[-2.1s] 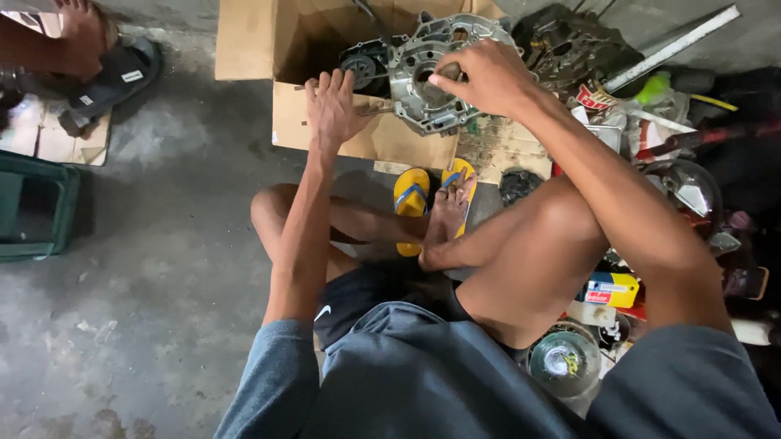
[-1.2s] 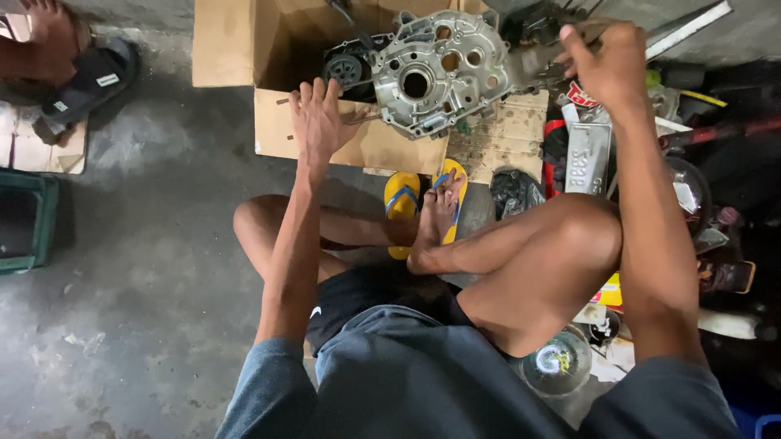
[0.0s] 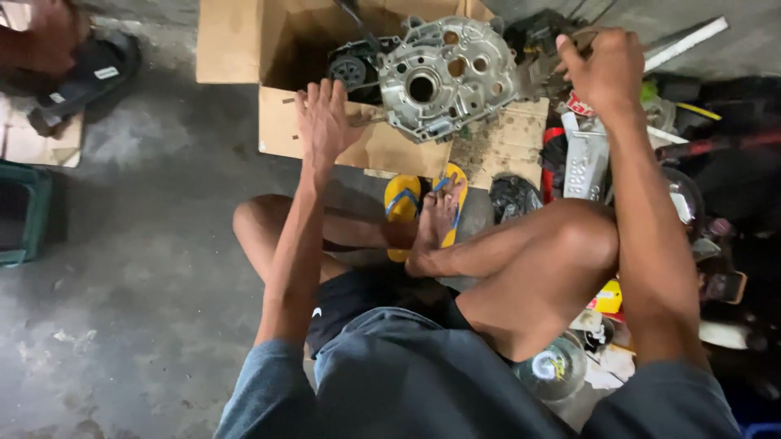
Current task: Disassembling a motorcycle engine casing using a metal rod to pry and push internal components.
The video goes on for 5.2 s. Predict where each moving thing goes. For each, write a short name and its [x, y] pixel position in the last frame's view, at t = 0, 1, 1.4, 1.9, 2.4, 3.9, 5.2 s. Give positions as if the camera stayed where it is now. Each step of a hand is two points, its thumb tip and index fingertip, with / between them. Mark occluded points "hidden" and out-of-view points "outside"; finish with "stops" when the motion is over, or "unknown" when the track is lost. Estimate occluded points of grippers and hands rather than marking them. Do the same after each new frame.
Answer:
small cleaning brush with a slim handle: [555, 59] [552, 54] [567, 59] [576, 56] [529, 72] [510, 61] [500, 46]
right hand: [565, 40]/[564, 54] [564, 33]/[568, 35] [573, 43]/[573, 59] [576, 38]/[582, 49] [526, 67]/[528, 62] [504, 63]/[507, 55] [509, 31]/[509, 38]

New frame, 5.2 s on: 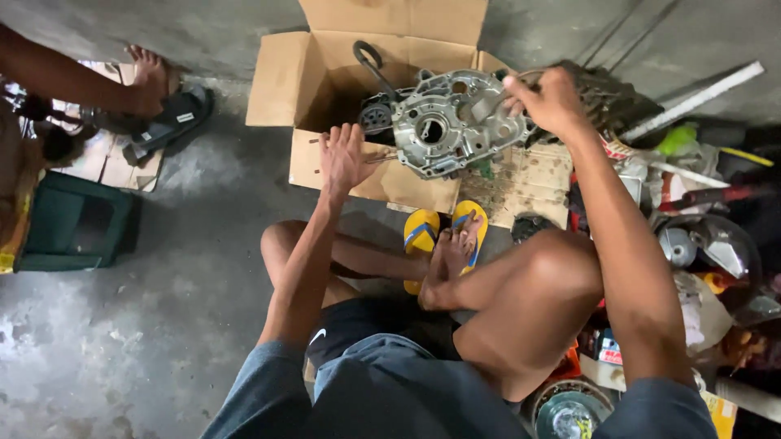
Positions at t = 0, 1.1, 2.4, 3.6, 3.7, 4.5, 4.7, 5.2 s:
small cleaning brush with a slim handle: [503, 95] [486, 87] [450, 93] [405, 82] [411, 85] [423, 70] [445, 66] [449, 68]
right hand: [510, 82]/[512, 89] [484, 83]/[493, 92] [443, 97]/[451, 97] [409, 75]/[413, 66] [410, 71]/[418, 70] [415, 63]/[428, 67] [446, 59]/[454, 63] [446, 57]/[452, 57]

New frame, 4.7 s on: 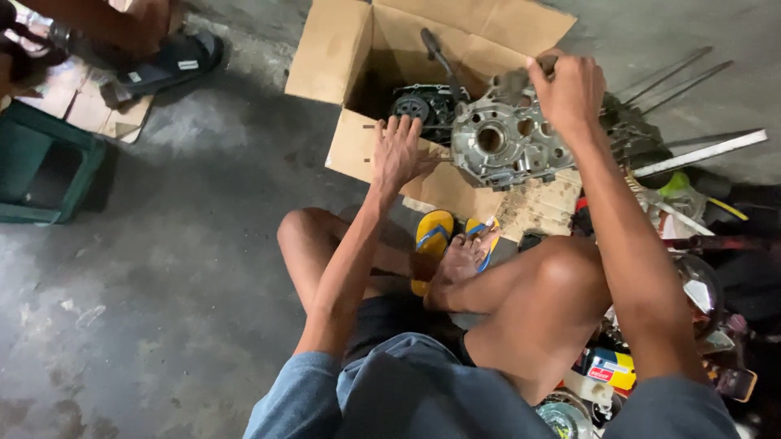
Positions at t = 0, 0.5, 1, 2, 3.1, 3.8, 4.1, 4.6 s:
small cleaning brush with a slim handle: [525, 76] [529, 78] [507, 54] [508, 62] [484, 116] [487, 117] [478, 125] [491, 138]
right hand: [529, 68]/[535, 74] [530, 67]/[533, 67] [521, 38]/[528, 53] [508, 50]/[511, 59] [484, 105]/[485, 107] [492, 115]/[492, 109] [484, 127]/[484, 119] [494, 128]/[500, 132]

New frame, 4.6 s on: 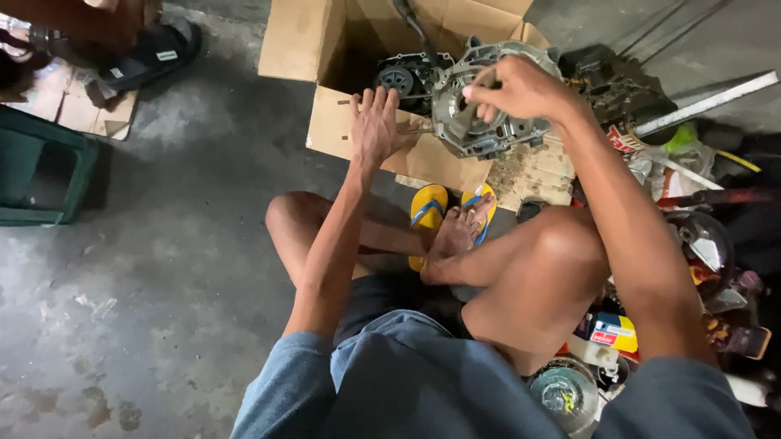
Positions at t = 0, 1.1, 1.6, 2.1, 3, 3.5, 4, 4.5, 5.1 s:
small cleaning brush with a slim handle: [471, 105] [487, 110] [525, 115] [529, 129] [508, 132] [528, 114] [528, 114] [526, 104] [568, 78]
right hand: [473, 93]/[481, 98] [541, 113]/[539, 108] [525, 139]/[513, 127] [543, 139]/[528, 128] [517, 138]/[508, 130] [529, 122]/[529, 115] [528, 114]/[532, 114] [526, 98]/[528, 98] [563, 75]/[559, 70]

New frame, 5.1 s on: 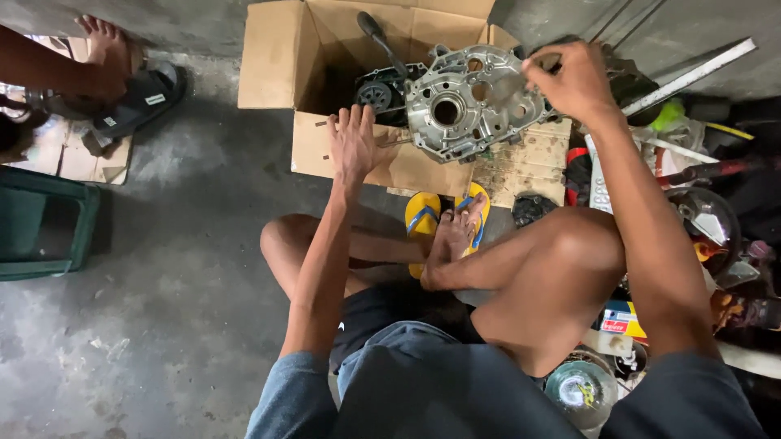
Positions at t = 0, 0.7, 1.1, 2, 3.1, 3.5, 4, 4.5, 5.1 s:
small cleaning brush with a slim handle: [537, 73] [540, 84] [552, 111] [575, 114] [491, 175] [491, 186] [465, 192] [467, 198] [456, 186]
left hand: [397, 135]/[368, 115] [396, 129]/[367, 109] [397, 132]/[365, 108] [394, 144]/[368, 113] [389, 143]/[363, 114] [390, 145]/[363, 113] [388, 142]/[362, 117] stops
right hand: [531, 71]/[527, 67] [538, 93]/[532, 87] [568, 108]/[566, 100] [563, 116]/[573, 113] [490, 197]/[491, 187] [493, 204]/[497, 190] [471, 214]/[472, 199] [474, 214]/[473, 207] [446, 216]/[451, 204]

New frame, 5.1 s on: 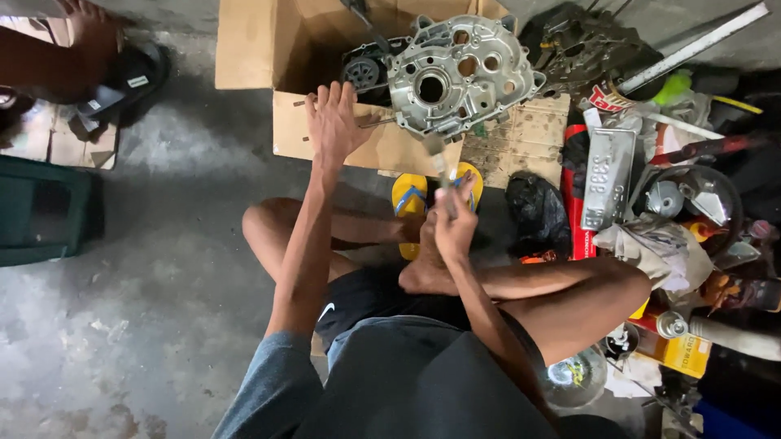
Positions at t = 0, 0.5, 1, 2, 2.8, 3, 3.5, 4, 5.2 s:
small cleaning brush with a slim handle: [442, 168] [430, 176] [448, 175] [426, 189] [458, 175] [458, 177] [440, 178] [431, 196] [463, 172]
right hand: [432, 200]/[437, 187] [419, 196]/[427, 184] [435, 199]/[438, 189] [431, 205]/[434, 192] [445, 197]/[454, 182] [450, 197]/[453, 187] [425, 208]/[428, 193] [432, 205]/[440, 192] [468, 185]/[474, 178]

